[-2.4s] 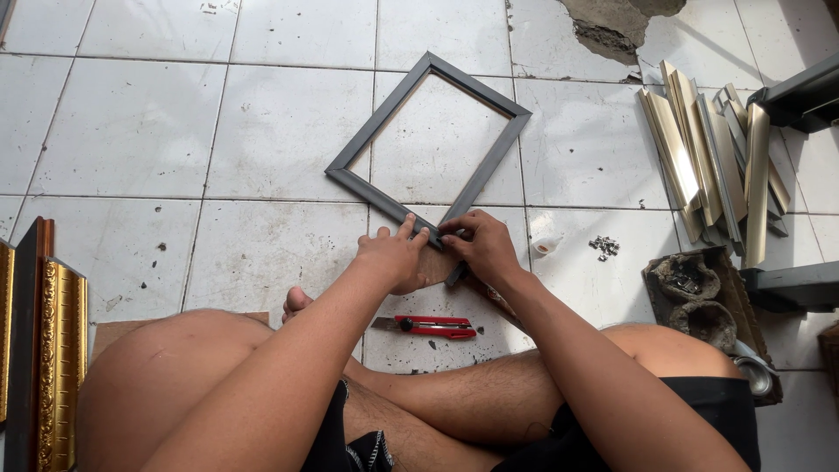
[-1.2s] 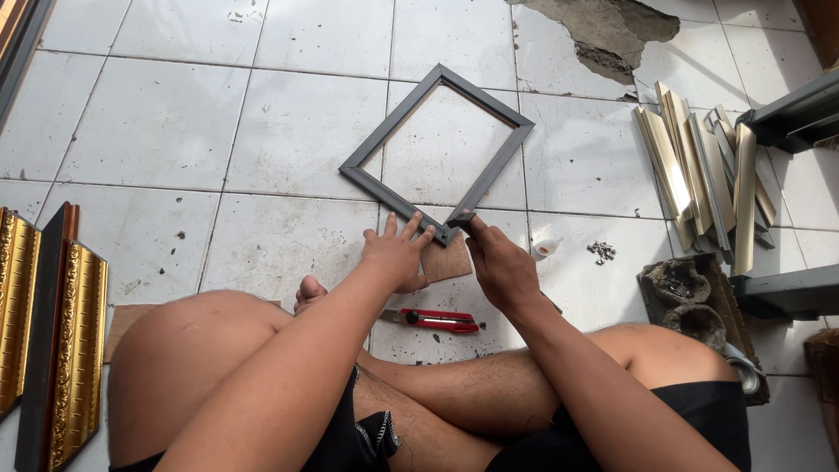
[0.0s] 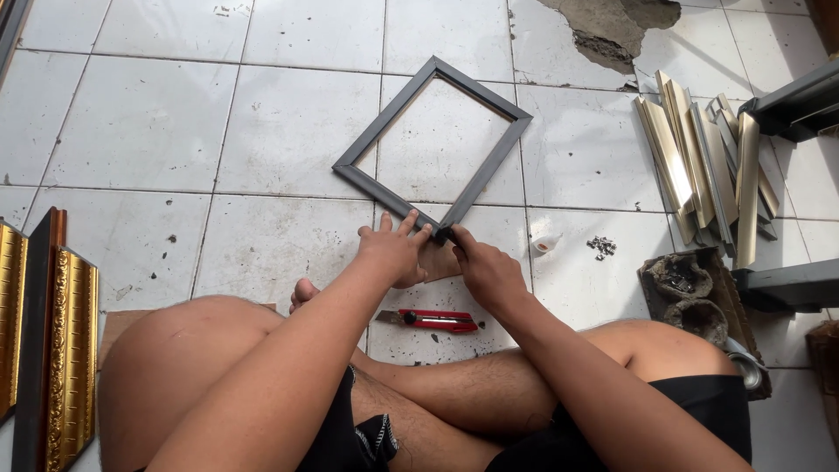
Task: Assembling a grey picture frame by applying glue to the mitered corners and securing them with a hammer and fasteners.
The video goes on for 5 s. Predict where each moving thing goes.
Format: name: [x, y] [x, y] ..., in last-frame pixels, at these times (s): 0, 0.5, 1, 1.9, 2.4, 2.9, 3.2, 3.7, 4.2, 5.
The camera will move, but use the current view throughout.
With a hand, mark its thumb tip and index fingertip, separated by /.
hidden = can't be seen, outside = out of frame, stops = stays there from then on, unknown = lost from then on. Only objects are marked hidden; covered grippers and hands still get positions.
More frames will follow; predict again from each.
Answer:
grey picture frame: [433, 148] [433, 148] [433, 148] [433, 148] [427, 156] [416, 155] [383, 154] [430, 160] [425, 153] [428, 147]
small hammer with wooden handle: [477, 260] [482, 245] [486, 257] [485, 257] [516, 300] [508, 301] stops
left hand: [423, 272]/[426, 228] [421, 272]/[425, 230] [420, 269]/[426, 228] [422, 268]/[426, 228] [432, 253]/[425, 218] [428, 248]/[428, 207] [426, 250]/[412, 216] [340, 205]/[347, 188] [418, 208]/[422, 174] [412, 252]/[430, 216]
right hand: [461, 248]/[456, 233] [466, 231]/[466, 224] [463, 243]/[462, 238] [463, 247]/[468, 248] [486, 304]/[489, 286] [447, 302]/[450, 288] [447, 276]/[460, 282] [546, 192]/[518, 208] [487, 222]/[471, 223] [444, 293]/[452, 253]

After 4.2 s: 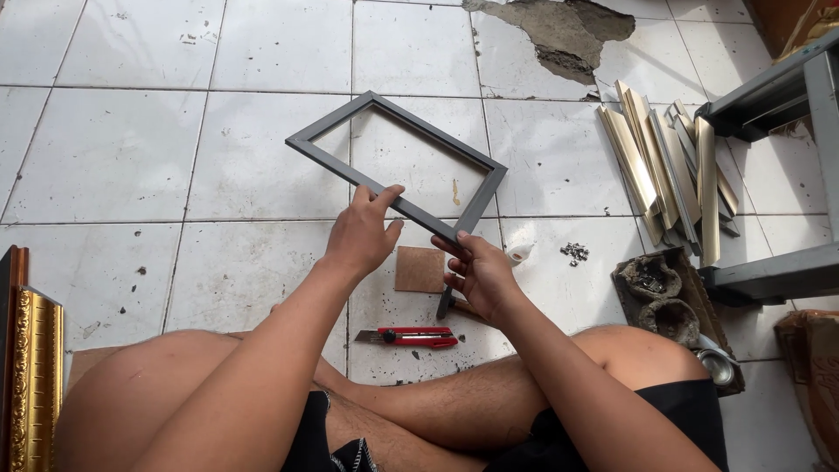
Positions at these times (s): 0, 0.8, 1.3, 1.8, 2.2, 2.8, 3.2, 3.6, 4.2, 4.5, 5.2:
small metal fastener: hidden hidden hidden hidden hidden hidden hidden [590, 250] [504, 217] [442, 233] [419, 242]
left hand: [393, 224]/[396, 191] [392, 268]/[409, 230] [395, 285]/[415, 240] [410, 300]/[420, 244] [414, 293]/[421, 244] [416, 289]/[423, 248] [414, 291]/[423, 248] [415, 290]/[425, 247] [406, 283]/[405, 237] stops
right hand: [462, 235]/[448, 237] [424, 308]/[431, 267] [423, 309]/[431, 267] [424, 305]/[434, 267] [435, 275]/[440, 261] [590, 261]/[586, 253] [583, 265]/[580, 257] [591, 262]/[592, 252] [510, 226]/[505, 217] [450, 236]/[442, 232] [428, 249]/[422, 241]

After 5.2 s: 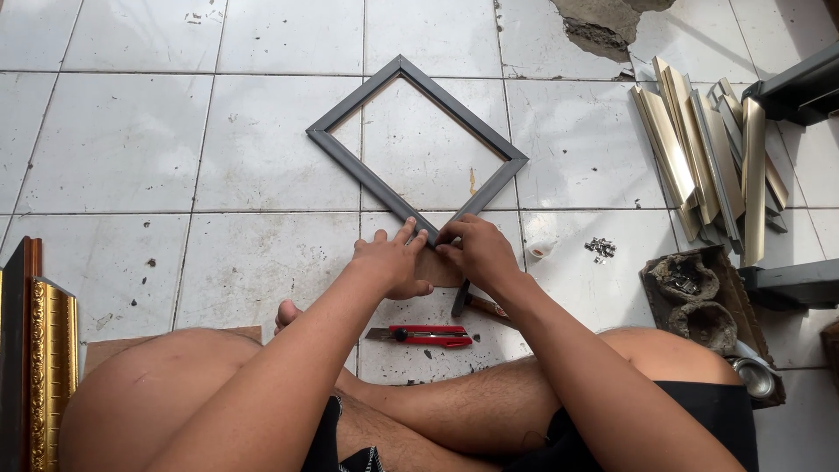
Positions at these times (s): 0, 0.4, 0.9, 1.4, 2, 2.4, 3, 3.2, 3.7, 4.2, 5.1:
small hammer with wooden handle: [488, 307] [488, 307] [488, 307] [488, 307] [503, 267] [494, 258] [487, 268] [491, 252] [483, 264] stops
right hand: [445, 249]/[440, 240] [445, 241]/[440, 223] [448, 246]/[442, 217] [453, 234]/[456, 216] [481, 282]/[485, 265] [472, 252]/[465, 229] [464, 255]/[456, 235] [475, 244]/[470, 222] [462, 253]/[456, 233] [465, 255]/[459, 240] [465, 251]/[462, 237]

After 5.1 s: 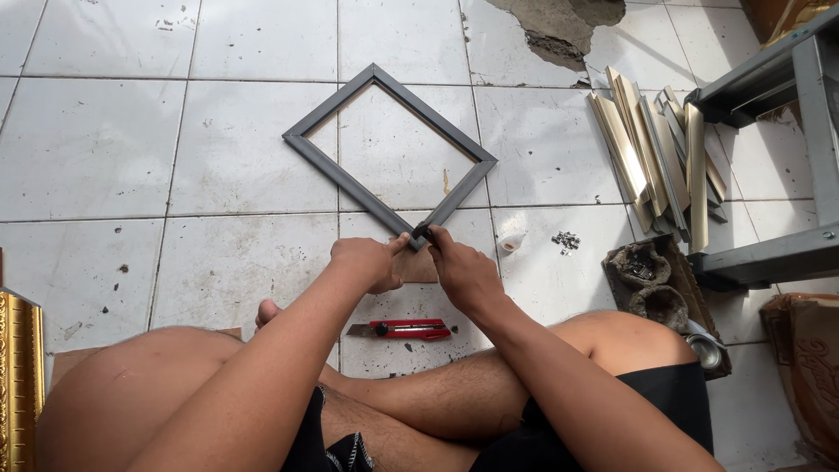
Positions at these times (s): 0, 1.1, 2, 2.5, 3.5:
grey picture frame: [389, 153] [378, 155] [398, 158] [396, 158] [382, 191]
small hammer with wooden handle: [458, 261] hidden [449, 283] stops
left hand: [395, 279]/[401, 242] [400, 249]/[397, 210] [344, 219]/[358, 206] [429, 242]/[415, 225] [442, 255]/[413, 253]
right hand: [437, 246]/[434, 233] [425, 272]/[420, 254] [446, 229]/[444, 246] [473, 221]/[446, 244] [439, 251]/[436, 256]

